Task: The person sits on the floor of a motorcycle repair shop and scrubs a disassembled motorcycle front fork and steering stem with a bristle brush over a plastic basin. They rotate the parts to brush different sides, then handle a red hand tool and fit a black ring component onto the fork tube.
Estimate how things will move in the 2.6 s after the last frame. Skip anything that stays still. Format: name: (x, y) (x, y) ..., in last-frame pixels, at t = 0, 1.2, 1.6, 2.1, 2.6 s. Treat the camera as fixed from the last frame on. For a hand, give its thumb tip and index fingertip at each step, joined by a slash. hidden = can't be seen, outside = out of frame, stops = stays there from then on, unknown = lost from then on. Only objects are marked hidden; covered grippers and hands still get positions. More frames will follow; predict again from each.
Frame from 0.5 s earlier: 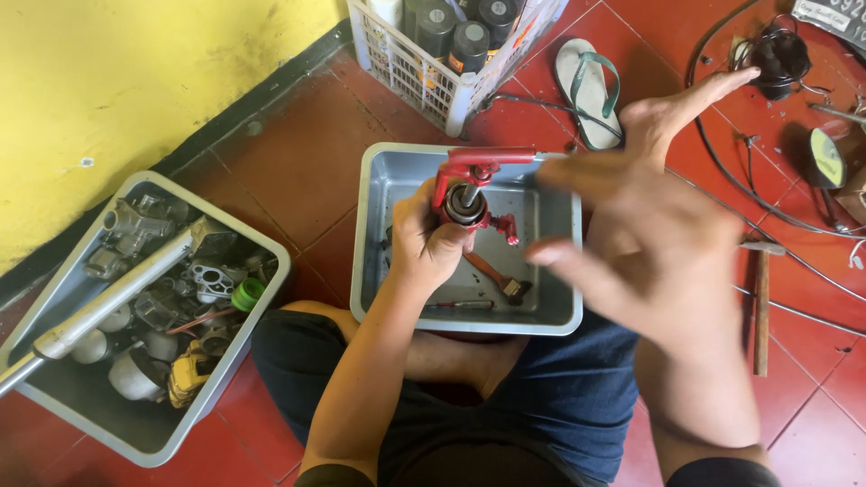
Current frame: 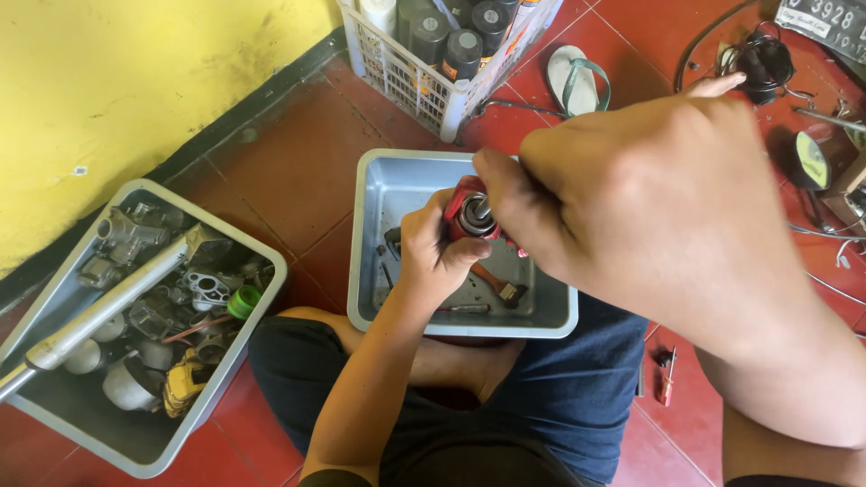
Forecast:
red hand pump with T-handle and metal rod: (476, 214) (483, 223) (477, 238) (480, 244) (473, 230)
left hand: (498, 249)/(480, 194) (490, 251)/(488, 219) (452, 257)/(481, 244) (474, 253)/(496, 235) (444, 244)/(481, 230)
right hand: (505, 152)/(584, 209) (498, 159)/(505, 160) (554, 256)/(527, 233) (506, 256)/(515, 214) (525, 179)/(521, 137)

